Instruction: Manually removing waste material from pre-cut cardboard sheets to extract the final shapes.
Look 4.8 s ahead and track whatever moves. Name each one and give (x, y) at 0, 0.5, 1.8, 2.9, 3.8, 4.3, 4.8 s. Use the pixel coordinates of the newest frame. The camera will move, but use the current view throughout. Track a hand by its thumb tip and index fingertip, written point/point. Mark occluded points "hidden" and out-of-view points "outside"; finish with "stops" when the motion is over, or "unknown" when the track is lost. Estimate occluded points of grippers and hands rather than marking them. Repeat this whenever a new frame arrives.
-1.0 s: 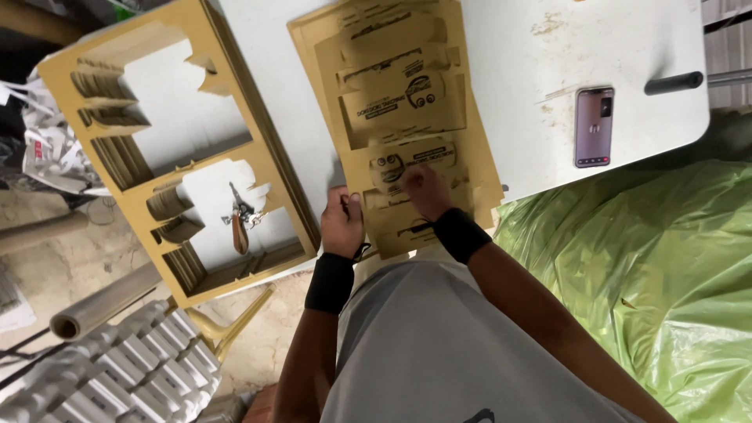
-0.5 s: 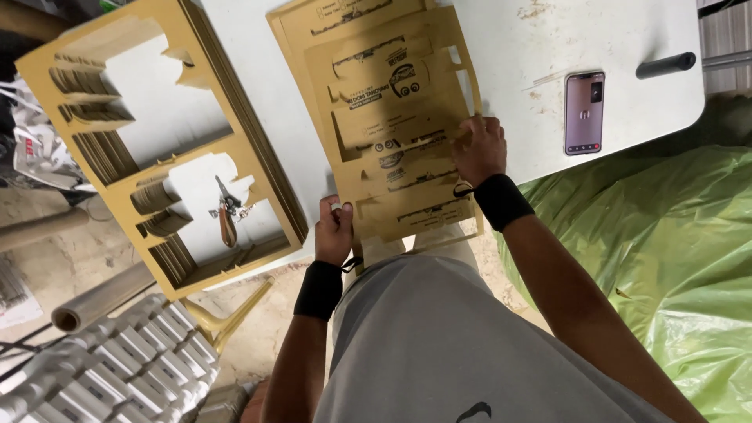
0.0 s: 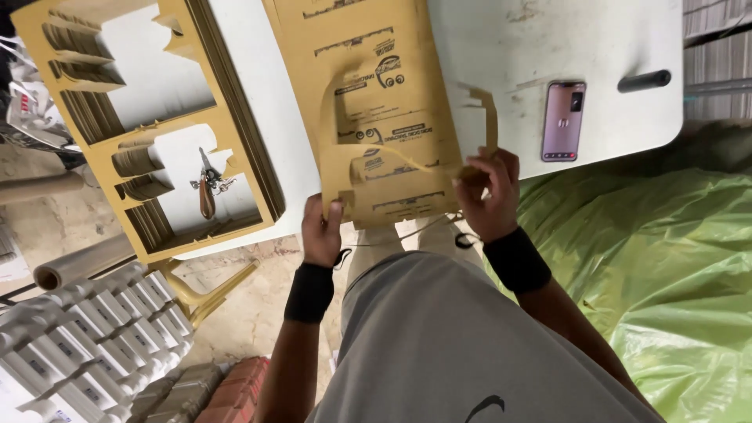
brown cardboard waste frame: (405, 162) (481, 303) outside outside hidden hidden hidden
green plastic trash bag: (652, 288) (652, 288) (652, 288) (652, 253) (651, 263) stops
printed brown cardboard cutout: (394, 168) (394, 168) (394, 168) (394, 168) (394, 168) (394, 168) (403, 188)
left hand: (335, 201)/(339, 201) (492, 315)/(477, 313) outside (689, 380)/(681, 372) (568, 359)/(587, 342) (407, 235)/(404, 238) (389, 213)/(391, 221)
right hand: (456, 177)/(468, 159) (487, 305)/(462, 273) outside outside outside unknown

